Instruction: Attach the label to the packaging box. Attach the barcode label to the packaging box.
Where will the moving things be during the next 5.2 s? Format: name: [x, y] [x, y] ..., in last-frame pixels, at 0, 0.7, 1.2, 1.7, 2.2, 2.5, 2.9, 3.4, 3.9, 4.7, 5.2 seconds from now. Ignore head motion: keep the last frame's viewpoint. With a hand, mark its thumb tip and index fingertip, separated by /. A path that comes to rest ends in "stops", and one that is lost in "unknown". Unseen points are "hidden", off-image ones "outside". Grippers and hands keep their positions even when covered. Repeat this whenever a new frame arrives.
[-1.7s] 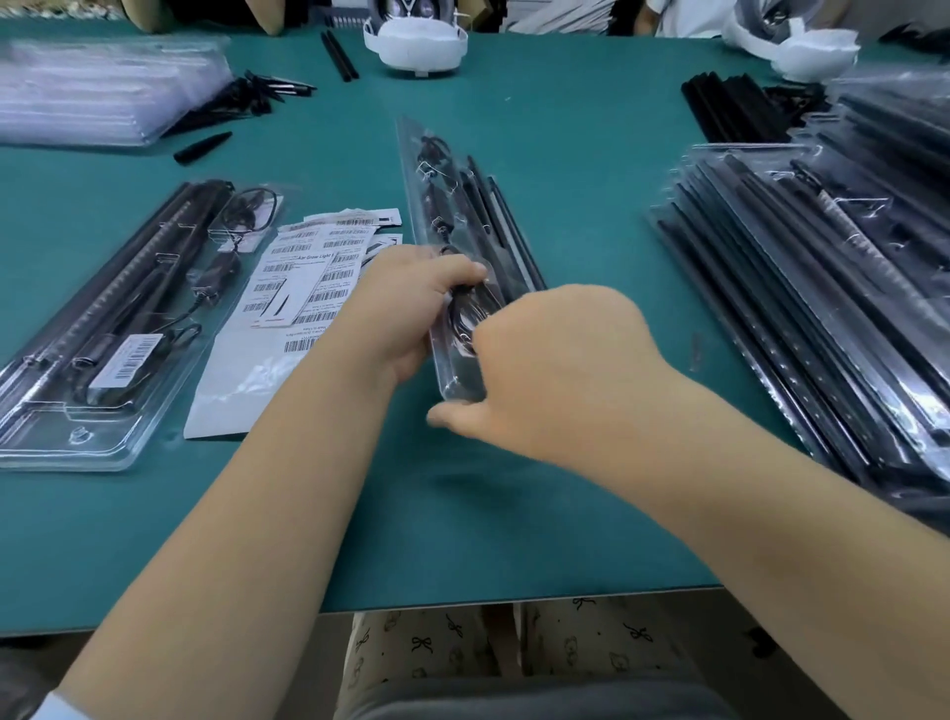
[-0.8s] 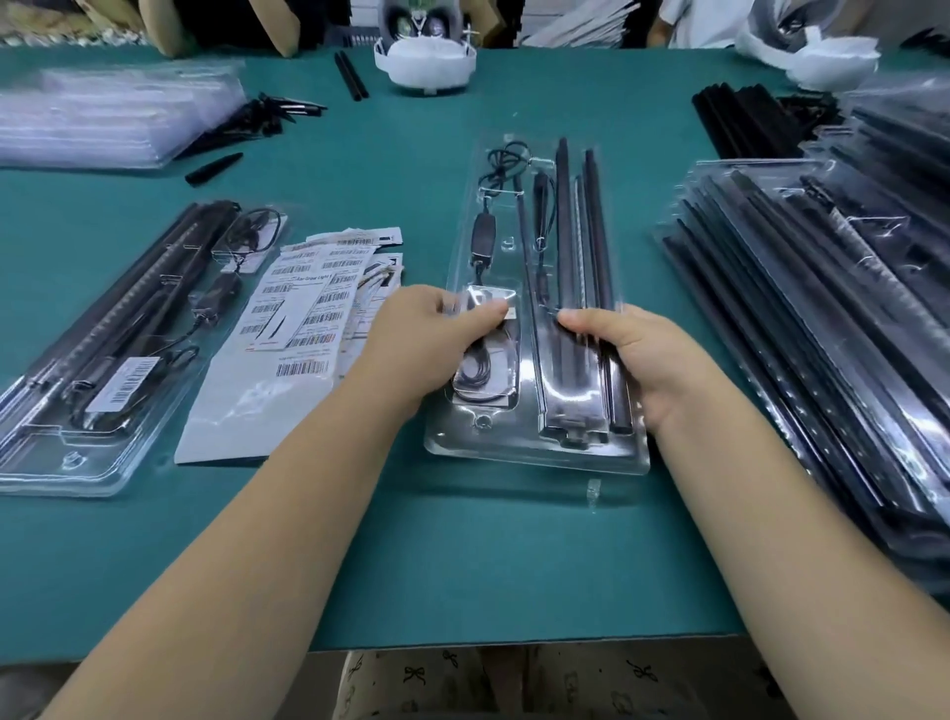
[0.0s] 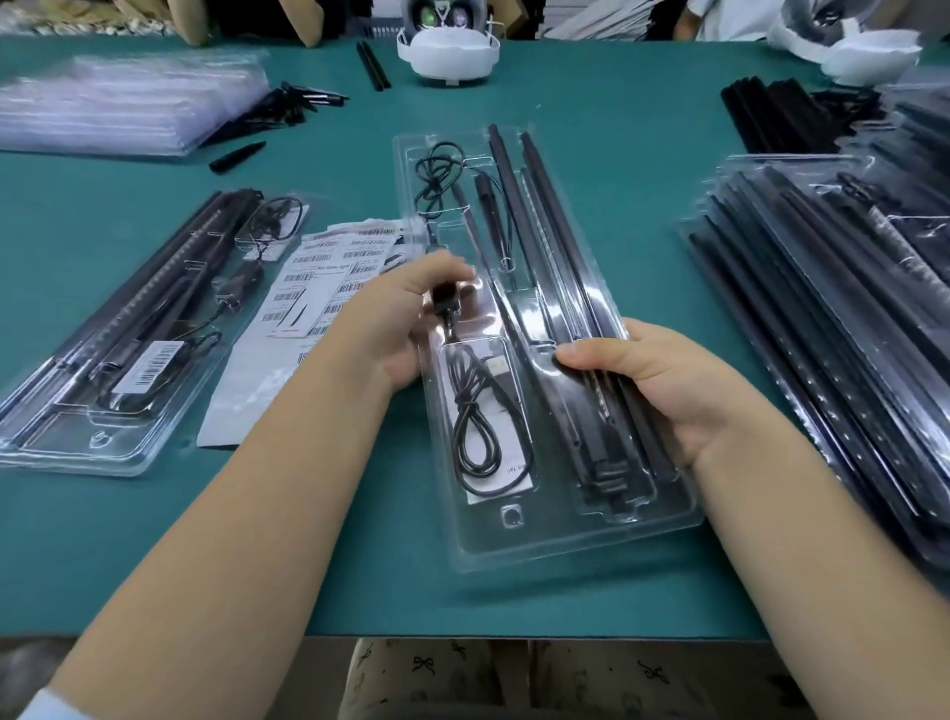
clear blister pack with black rods, cable and card: [527, 334] [555, 420] [531, 417] [536, 419] [578, 347] [546, 348] stops
white sheet of barcode labels: [294, 334] [294, 334] [294, 334] [294, 334] [290, 332] [361, 258] [536, 346] [575, 350] [562, 364] [519, 302] [531, 315]
small white paper card: [307, 304] hidden hidden hidden hidden hidden hidden [555, 312] [394, 278] hidden hidden
small barcode sticker: hidden hidden hidden hidden hidden hidden hidden [584, 428] [557, 446] hidden hidden
left hand: [475, 272]/[463, 274] [401, 208]/[419, 234] [346, 209]/[349, 221] [335, 207]/[353, 231] [355, 283]/[348, 291] [377, 234]/[389, 234] [616, 333]/[614, 325] [535, 317]/[526, 292] [417, 271]/[399, 270] [525, 310]/[537, 299] [525, 313]/[540, 303]
right hand: [564, 365]/[553, 355] [585, 370]/[543, 340] [595, 403]/[537, 347] [592, 389]/[539, 340] [596, 312]/[596, 315] [582, 312]/[620, 293] [591, 282]/[571, 305] [596, 269]/[589, 282] [585, 277]/[572, 282] [538, 302]/[555, 286] [545, 301]/[546, 304]

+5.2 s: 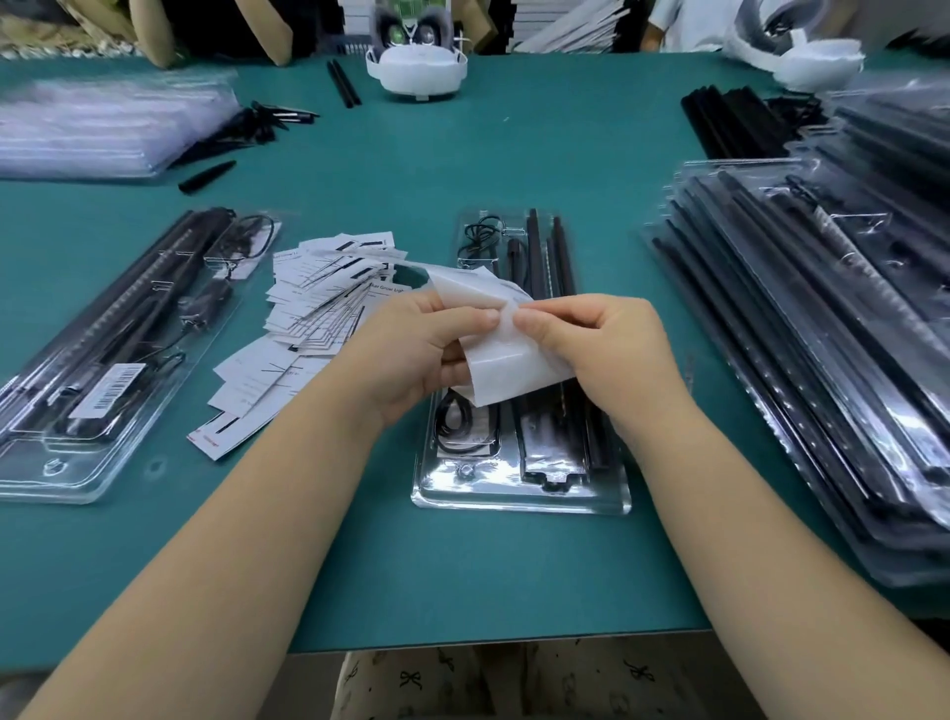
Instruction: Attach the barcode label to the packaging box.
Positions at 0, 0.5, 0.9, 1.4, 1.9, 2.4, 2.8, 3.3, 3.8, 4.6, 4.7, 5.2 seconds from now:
clear blister pack with black rods, cable and card: [520, 359] [520, 359] [520, 359] [520, 359] [520, 359] [520, 359] [520, 359] [520, 359] [519, 359] [554, 461] [552, 461] [542, 460]
white sheet of barcode labels: [490, 324] [491, 325] [488, 323] [494, 335] [449, 328] [347, 294] [345, 312] stops
small barcode sticker: hidden hidden [520, 278] [533, 296] [609, 259] [585, 257] [521, 296] [504, 323] [542, 297] [505, 241] [498, 237] [482, 286]
left hand: [493, 321]/[507, 311] [502, 314]/[515, 316] [491, 311]/[510, 304] [493, 327]/[515, 323] [465, 320]/[431, 324] [355, 322]/[320, 266] [505, 290]/[494, 275] [498, 298]/[500, 316] [548, 370]/[525, 288] [560, 380]/[490, 298] [561, 380]/[491, 297] [556, 373]/[475, 319]
right hand: [511, 309]/[511, 311] [519, 317]/[512, 316] [510, 321]/[518, 306] [545, 307]/[531, 319] [631, 263]/[623, 263] [583, 279]/[587, 270] [531, 315]/[531, 283] [510, 314]/[516, 317] [556, 283]/[558, 291] [510, 224]/[528, 253] [500, 224]/[519, 255] [489, 271]/[518, 300]

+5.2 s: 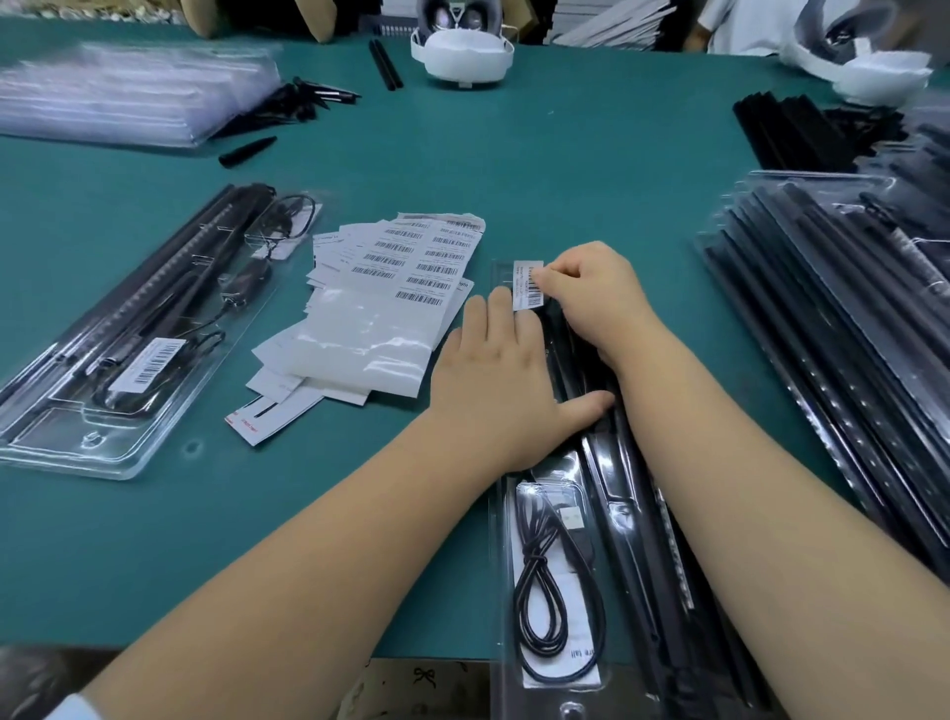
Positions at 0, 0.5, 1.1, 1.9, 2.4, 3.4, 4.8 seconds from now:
clear blister pack with black rods, cable and card: [601, 478] [600, 480] [604, 474] [600, 478] [600, 470] [630, 433] [409, 334]
small barcode sticker: [528, 285] [522, 295] [525, 300] [525, 301] [534, 300] [538, 250] [269, 381]
left hand: [607, 384]/[522, 319] [604, 383]/[535, 342] [589, 377]/[522, 333] [595, 380]/[542, 299] [600, 381]/[559, 309] [554, 384]/[493, 351] [104, 381]/[185, 354]
right hand: [538, 270]/[565, 302] [539, 288]/[565, 305] [504, 268]/[544, 277] [528, 258]/[546, 260] [643, 254]/[639, 264] [711, 318]/[709, 310] [648, 252]/[634, 246]

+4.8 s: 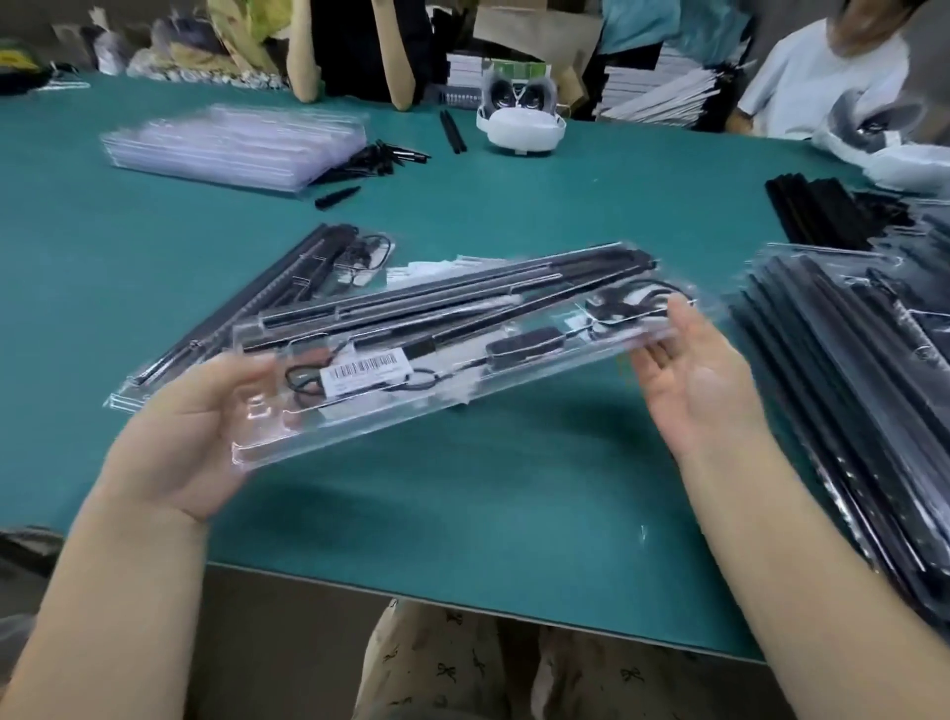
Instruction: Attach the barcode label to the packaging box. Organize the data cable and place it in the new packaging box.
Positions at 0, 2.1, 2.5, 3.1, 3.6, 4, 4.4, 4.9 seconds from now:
clear blister pack with black rods, cable and card: [468, 349] [258, 317] stops
small barcode sticker: [365, 371] [260, 347] stops
clear blister pack with black rods: [905, 364] [905, 364] outside [811, 302] [567, 263] [563, 317] stops
black bundled USB cable: hidden hidden hidden outside [772, 435] [724, 440] [703, 437] [682, 442]
left hand: [271, 353]/[309, 345] [539, 330]/[519, 289] outside/[858, 419] [733, 312]/[776, 331] [534, 268]/[548, 278] [573, 327]/[543, 309] [640, 402]/[629, 350] [641, 420]/[627, 347]
right hand: [667, 301]/[657, 296] [634, 390]/[621, 379] unknown

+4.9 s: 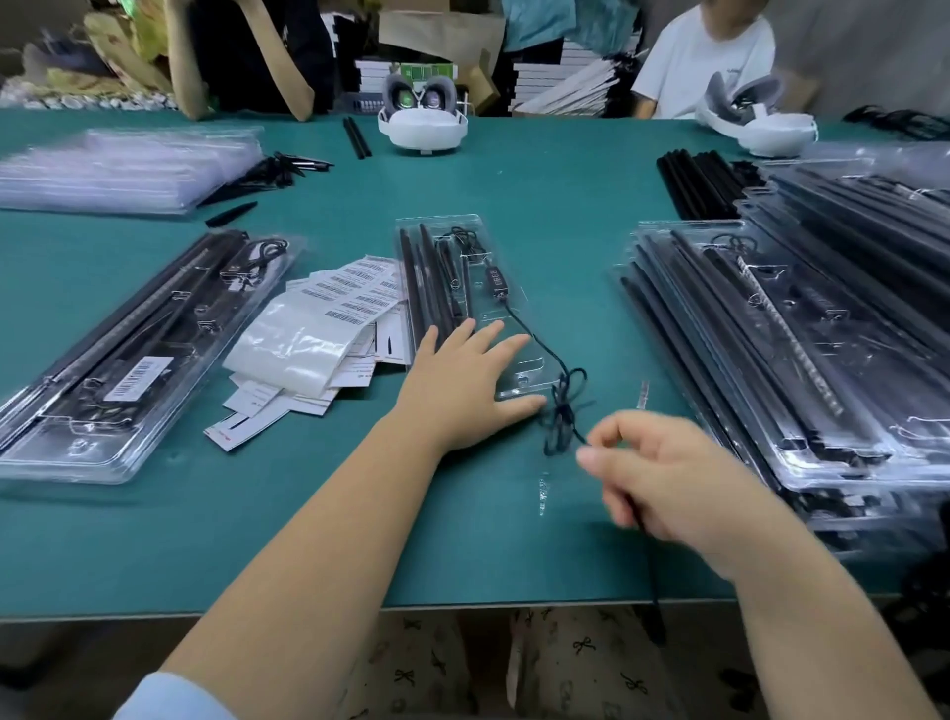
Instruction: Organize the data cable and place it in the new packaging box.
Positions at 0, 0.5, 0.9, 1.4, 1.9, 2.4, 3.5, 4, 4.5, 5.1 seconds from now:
black bundled USB cable: [564, 408] [502, 311] [496, 327] [480, 311] [578, 292] [643, 279] [678, 346] [673, 355] [669, 353] [677, 359]
left hand: [542, 395]/[525, 328] [473, 305]/[496, 318] [468, 335]/[484, 321] [450, 312]/[450, 292] [541, 408]/[511, 336] [517, 448]/[509, 352] [505, 379]/[497, 393] [506, 378]/[499, 395] [533, 418]/[513, 404] [529, 398]/[504, 404]
right hand: [573, 448]/[588, 468] [525, 281]/[515, 278] [564, 282]/[539, 301] [507, 353]/[489, 337] [537, 312]/[563, 324] [618, 276]/[625, 285] [525, 389]/[538, 395] [521, 411]/[547, 393] [519, 414]/[539, 399] [511, 418]/[536, 407]

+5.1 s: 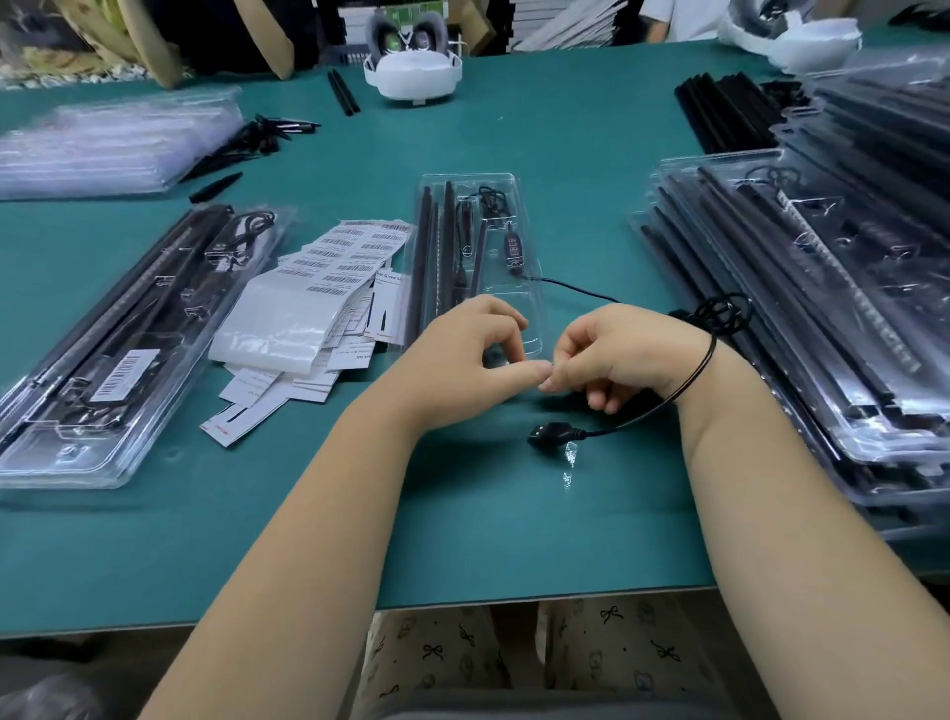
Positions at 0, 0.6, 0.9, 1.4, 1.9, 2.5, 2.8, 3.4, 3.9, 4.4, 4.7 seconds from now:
clear blister pack with black rods: [472, 275] [458, 307] stops
black bundled USB cable: [715, 315] [718, 312] [688, 285] [600, 279] [540, 237] [544, 252] [515, 287] [497, 301] [520, 290] [498, 298] [505, 296]
left hand: [548, 368]/[520, 377] [521, 334]/[492, 356] [526, 314]/[511, 269] [513, 272]/[537, 282] [477, 273]/[486, 257] [485, 260]/[488, 254] [487, 265]/[506, 259] [492, 268]/[506, 250] [519, 273]/[535, 269] [486, 268]/[501, 272] [508, 266]/[511, 281]
right hand: [529, 391]/[557, 377] [588, 309]/[575, 316] [564, 283]/[536, 256] [507, 329]/[497, 354] [509, 324]/[468, 334] [557, 267]/[549, 253] [527, 301]/[515, 277] [508, 301]/[511, 298] [515, 280]/[519, 298] [574, 295]/[550, 303] [554, 276]/[541, 266]

